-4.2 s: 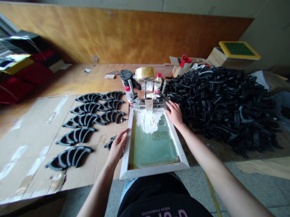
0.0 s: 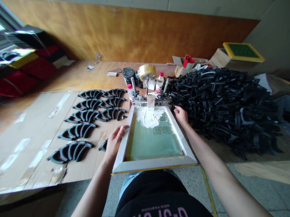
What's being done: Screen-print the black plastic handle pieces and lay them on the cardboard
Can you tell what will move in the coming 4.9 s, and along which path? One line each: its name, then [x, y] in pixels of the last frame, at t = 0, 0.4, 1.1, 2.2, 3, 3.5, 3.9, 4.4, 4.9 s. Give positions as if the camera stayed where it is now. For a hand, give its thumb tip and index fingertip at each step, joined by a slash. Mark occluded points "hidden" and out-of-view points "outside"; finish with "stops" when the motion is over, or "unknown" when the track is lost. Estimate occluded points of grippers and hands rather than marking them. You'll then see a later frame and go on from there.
screen-printing frame with green mesh: [152, 135] [152, 134] [152, 134] [143, 110] [150, 104] [153, 130] [151, 134] stops
small wooden squeegee: [151, 101] [151, 110] [152, 121] [153, 96] [153, 96] [153, 96] [151, 108] [151, 122] [152, 97]
curved black plastic handle: hidden hidden hidden [106, 149] [102, 150] [100, 150] stops
left hand: [125, 127]/[128, 126] [133, 135]/[130, 130] [132, 134]/[129, 129] [113, 149]/[119, 153] [112, 108]/[120, 113] [117, 122]/[126, 122] [132, 136]/[129, 131] [132, 136]/[129, 132] [123, 127]/[126, 125]

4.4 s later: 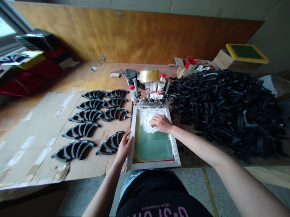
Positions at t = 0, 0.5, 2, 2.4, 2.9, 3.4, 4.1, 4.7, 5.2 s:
screen-printing frame with green mesh: [153, 136] [154, 135] [152, 109] [152, 109] [152, 109] [152, 109] [152, 109] [155, 130] [153, 136]
small wooden squeegee: [152, 122] [154, 98] [154, 98] [154, 98] [154, 98] [154, 98] [154, 98] [154, 98] [157, 111]
curved black plastic handle: [119, 137] hidden [122, 136] [116, 126] [118, 126] stops
curved black plastic handle: [114, 140] hidden [116, 138] [111, 126] [113, 126] stops
curved black plastic handle: [109, 144] [109, 144] [111, 141] [105, 127] [108, 127] stops
curved black plastic handle: [102, 149] [102, 149] [103, 145] [99, 128] [102, 128] [105, 129] stops
curved black plastic handle: hidden hidden hidden hidden hidden [182, 125] [151, 124] hidden hidden
left hand: [133, 136]/[131, 132] [125, 127]/[128, 125] unknown
right hand: [156, 125]/[153, 126] [160, 101]/[158, 92] [112, 141]/[120, 139] [113, 130]/[115, 127] [178, 120]/[176, 116] [185, 130]/[182, 128] [153, 128]/[152, 127] unknown

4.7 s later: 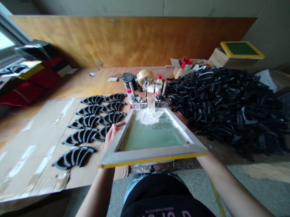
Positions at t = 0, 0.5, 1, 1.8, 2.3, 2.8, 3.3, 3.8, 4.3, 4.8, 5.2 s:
screen-printing frame with green mesh: [152, 133] [152, 139] [152, 138] [151, 122] [146, 114] [146, 114] [151, 123] [152, 138] [152, 138] [153, 138] [148, 114]
small wooden squeegee: [151, 101] [155, 113] [151, 125] [151, 100] [151, 100] [151, 100] [151, 100] [152, 114] [150, 128] [151, 100] [151, 100]
curved black plastic handle: hidden hidden hidden hidden [130, 141] [113, 157] stops
curved black plastic handle: hidden hidden hidden hidden hidden [162, 127] hidden hidden hidden hidden [152, 127]
left hand: [117, 125]/[124, 125] [132, 139]/[131, 135] [132, 138]/[131, 135] [114, 116]/[121, 113] [131, 140]/[134, 146] [119, 142]/[116, 144] [111, 118]/[123, 117] [132, 141]/[130, 136] [132, 141]/[130, 137] [120, 130]/[126, 129] [121, 115]/[127, 114]

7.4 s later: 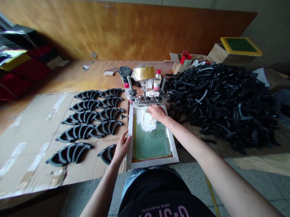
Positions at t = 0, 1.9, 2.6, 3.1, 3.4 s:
screen-printing frame with green mesh: [150, 133] [134, 110] [145, 105] [148, 124] [150, 133]
small wooden squeegee: [150, 110] [150, 96] [150, 96] [150, 96] [149, 106]
curved black plastic handle: hidden [96, 166] [97, 162] [99, 158] [99, 158]
curved black plastic handle: hidden [204, 141] [148, 122] hidden hidden
left hand: [132, 136]/[129, 131] [102, 161]/[103, 172] [113, 111]/[117, 114] unknown
right hand: [149, 114]/[149, 112] [208, 139]/[203, 139] [151, 127]/[148, 124] unknown

